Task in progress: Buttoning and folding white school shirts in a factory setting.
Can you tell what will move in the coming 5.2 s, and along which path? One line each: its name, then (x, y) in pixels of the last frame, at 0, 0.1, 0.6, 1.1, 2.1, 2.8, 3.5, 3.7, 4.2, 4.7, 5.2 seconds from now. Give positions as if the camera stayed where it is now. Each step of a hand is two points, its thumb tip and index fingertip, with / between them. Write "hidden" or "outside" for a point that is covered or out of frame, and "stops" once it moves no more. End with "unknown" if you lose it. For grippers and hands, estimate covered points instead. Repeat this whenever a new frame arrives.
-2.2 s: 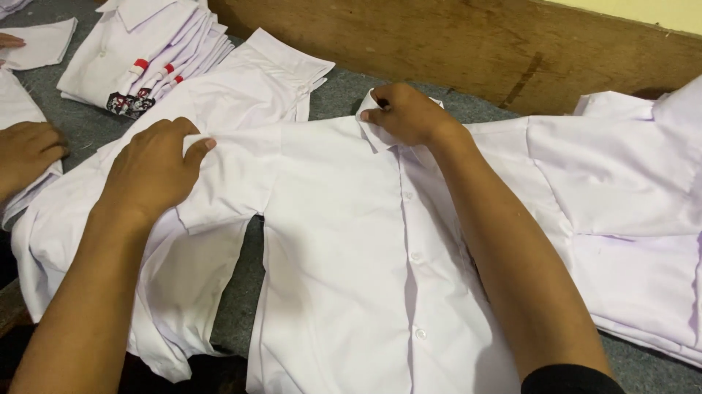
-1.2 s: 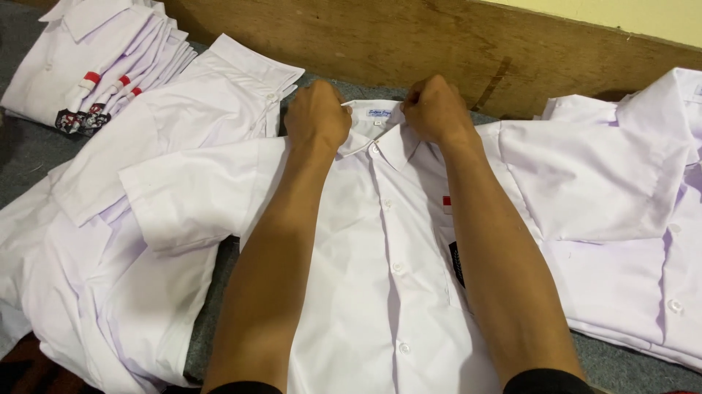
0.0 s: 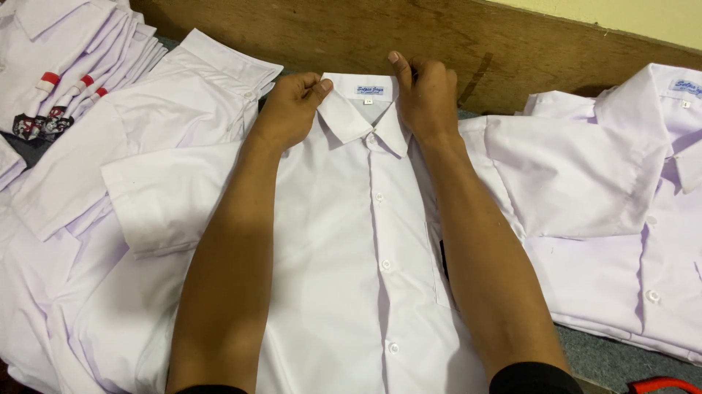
left hand: (329, 80)/(309, 103) (328, 77)/(316, 102) (334, 72)/(303, 99) (321, 108)/(331, 99) (329, 105)/(318, 111) (238, 137)/(197, 139) (137, 215)/(112, 239) (100, 201)/(79, 202) (126, 228)/(96, 267) (90, 206)/(40, 148) (269, 176)/(242, 136)
right hand: (392, 51)/(419, 93) (397, 46)/(424, 90) (387, 62)/(427, 94) (370, 63)/(383, 82) (358, 91)/(365, 73) (361, 97)/(359, 77) (361, 104)/(354, 83) (354, 95)/(354, 82) (333, 92)/(353, 77) (340, 108)/(349, 92) (343, 107)/(352, 93)

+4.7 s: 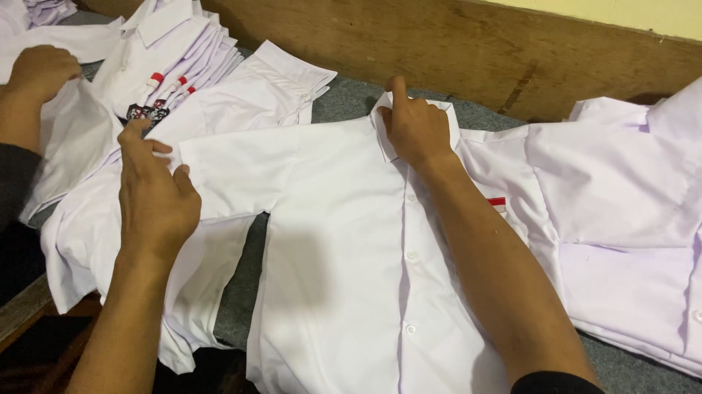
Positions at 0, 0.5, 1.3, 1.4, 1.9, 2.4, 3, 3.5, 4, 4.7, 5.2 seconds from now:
left hand: (176, 173)/(150, 125) (315, 164)/(296, 129) (399, 111)/(392, 68) (408, 93)/(395, 72) (390, 97)/(382, 83) (384, 99)/(385, 98) (384, 101)/(386, 102) (382, 104)/(389, 107) (390, 92)/(389, 91) (384, 101)/(386, 84) (400, 121)/(398, 126)
right hand: (384, 109)/(395, 95) (388, 108)/(397, 95) (450, 83)/(450, 96) (452, 98)/(451, 104) (450, 100)/(449, 105) (450, 100)/(452, 99) (449, 103)/(446, 106) (454, 110)/(450, 110) (450, 103)/(447, 115) (452, 95)/(449, 98) (431, 130)/(438, 131)

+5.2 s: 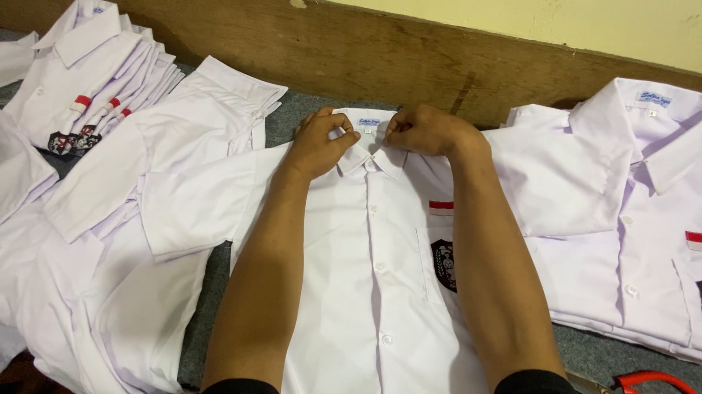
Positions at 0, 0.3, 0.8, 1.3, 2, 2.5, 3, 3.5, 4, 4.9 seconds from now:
left hand: (354, 136)/(352, 141) (353, 132)/(351, 139) (345, 120)/(343, 137) (334, 128)/(350, 121) (331, 131)/(350, 117) (333, 126)/(350, 122) (329, 125)/(351, 124) (335, 122)/(349, 123) (337, 124)/(349, 123) (351, 109)/(355, 105)
right hand: (384, 144)/(390, 144) (389, 139)/(396, 142) (388, 129)/(401, 138) (393, 122)/(390, 121) (395, 130)/(382, 129) (396, 128)/(381, 128) (396, 130)/(380, 129) (396, 129)/(380, 127) (395, 130)/(380, 128) (397, 118)/(383, 118)

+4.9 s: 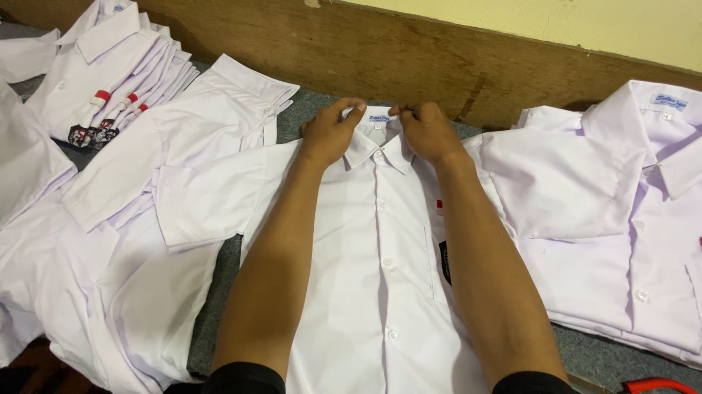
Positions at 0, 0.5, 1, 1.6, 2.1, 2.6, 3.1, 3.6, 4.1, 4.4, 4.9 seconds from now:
left hand: (361, 107)/(365, 103) (355, 117)/(364, 107) (371, 154)/(370, 156) (376, 157)/(373, 151) (384, 143)/(393, 116) (343, 116)/(346, 113) (341, 123)/(338, 117) (341, 120)/(342, 120) (347, 122)/(347, 126) (350, 120)/(349, 122) (348, 102)/(342, 93)
right hand: (406, 116)/(392, 117) (411, 104)/(402, 103) (406, 147)/(407, 143) (418, 136)/(410, 125) (424, 122)/(410, 101) (403, 118)/(404, 109) (408, 119)/(406, 111) (407, 120)/(403, 112) (408, 121)/(405, 113) (408, 121)/(403, 113) (419, 98)/(415, 93)

